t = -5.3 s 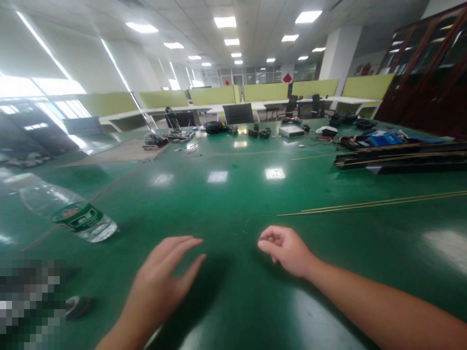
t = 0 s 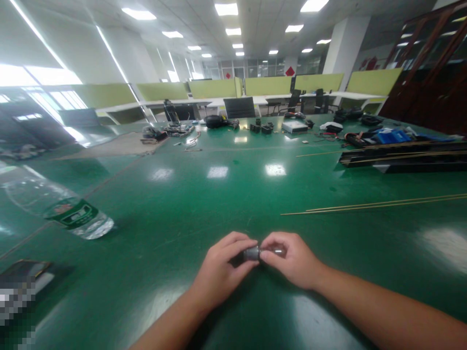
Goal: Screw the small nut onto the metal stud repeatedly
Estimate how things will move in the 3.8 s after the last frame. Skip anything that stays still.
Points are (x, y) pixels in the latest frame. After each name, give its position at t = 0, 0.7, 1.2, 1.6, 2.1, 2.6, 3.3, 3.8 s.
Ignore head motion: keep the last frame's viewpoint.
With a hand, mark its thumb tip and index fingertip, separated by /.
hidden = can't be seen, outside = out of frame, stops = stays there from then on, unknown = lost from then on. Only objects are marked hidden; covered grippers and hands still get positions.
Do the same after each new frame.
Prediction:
metal stud with cylindrical base: (255, 253) (254, 251) (253, 251) (252, 248) (249, 245) (231, 230) (162, 266) (69, 315)
left hand: (254, 260)/(259, 248) (253, 256)/(257, 244) (252, 256)/(256, 244) (250, 255)/(254, 241) (247, 253)/(250, 238) (234, 237)/(232, 225) unknown
right hand: (262, 254)/(261, 255) (262, 255)/(263, 252) (262, 257)/(265, 252) (262, 254)/(265, 251) (264, 250)/(268, 248) (265, 249)/(269, 245) (261, 254)/(264, 249) (258, 258)/(260, 256)

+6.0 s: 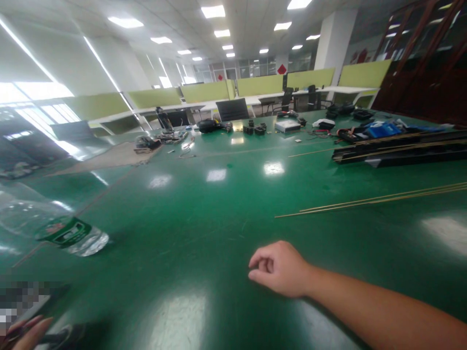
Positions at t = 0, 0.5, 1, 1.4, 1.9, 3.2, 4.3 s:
metal stud with cylindrical base: (64, 336) (154, 292) (212, 264) (245, 248) (243, 243) (247, 256) (249, 255)
small metal nut: hidden hidden hidden hidden (239, 227) (255, 256) (256, 255)
right hand: (251, 277)/(251, 273) (251, 279)/(250, 275) (252, 278)/(250, 272) (258, 266)/(247, 238) (256, 269)/(245, 248) (257, 270)/(251, 257) (257, 259)/(255, 257)

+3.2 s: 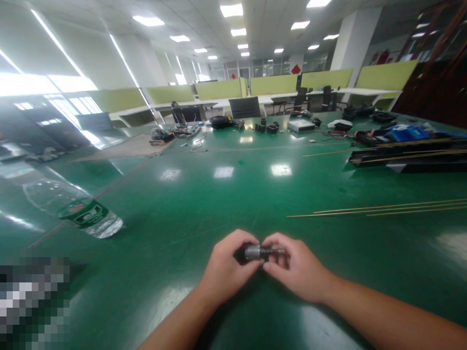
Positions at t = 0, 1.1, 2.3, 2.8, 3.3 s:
metal stud with cylindrical base: (258, 252) (260, 251) (258, 251) (253, 248) (251, 245)
left hand: (258, 258)/(258, 249) (265, 260)/(261, 247) (261, 258)/(259, 245) (256, 255)/(255, 242) (253, 253)/(252, 238)
right hand: (268, 268)/(262, 254) (268, 257)/(266, 254) (267, 257)/(271, 254) (267, 253)/(271, 251) (268, 250)/(272, 248)

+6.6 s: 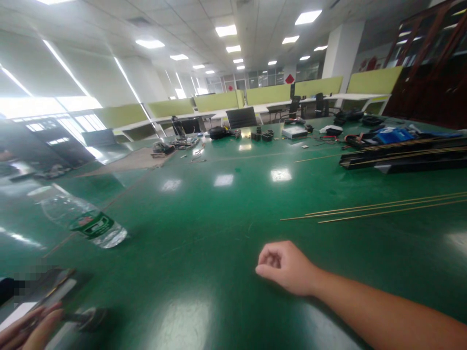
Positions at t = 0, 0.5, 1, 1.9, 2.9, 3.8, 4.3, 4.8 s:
metal stud with cylindrical base: (86, 318) (124, 285) (148, 265) (247, 249) (253, 256) (254, 257) (252, 256) (251, 254)
small metal nut: hidden hidden (139, 264) (261, 242) (261, 256) stops
right hand: (257, 270)/(260, 271) (258, 272)/(260, 272) (257, 275)/(260, 274) (260, 268)/(257, 247) (261, 266)/(257, 257) (261, 260)/(259, 258) (261, 259)/(260, 256) (262, 260)/(262, 255)

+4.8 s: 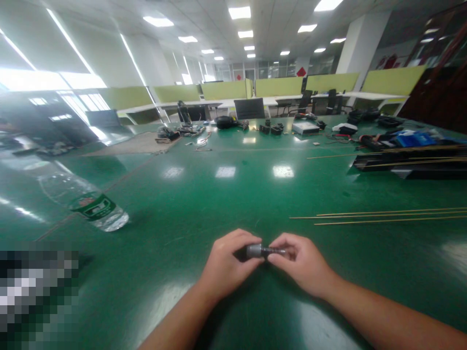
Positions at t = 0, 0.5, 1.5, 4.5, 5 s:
metal stud with cylindrical base: (259, 251) (256, 247) (252, 244) (62, 327) hidden
left hand: (261, 257)/(264, 245) (257, 252)/(260, 240) (253, 250)/(255, 238) unknown
right hand: (270, 257)/(270, 252) (272, 254)/(273, 250) (271, 253)/(275, 248) (262, 271)/(266, 270) (263, 270)/(266, 270)

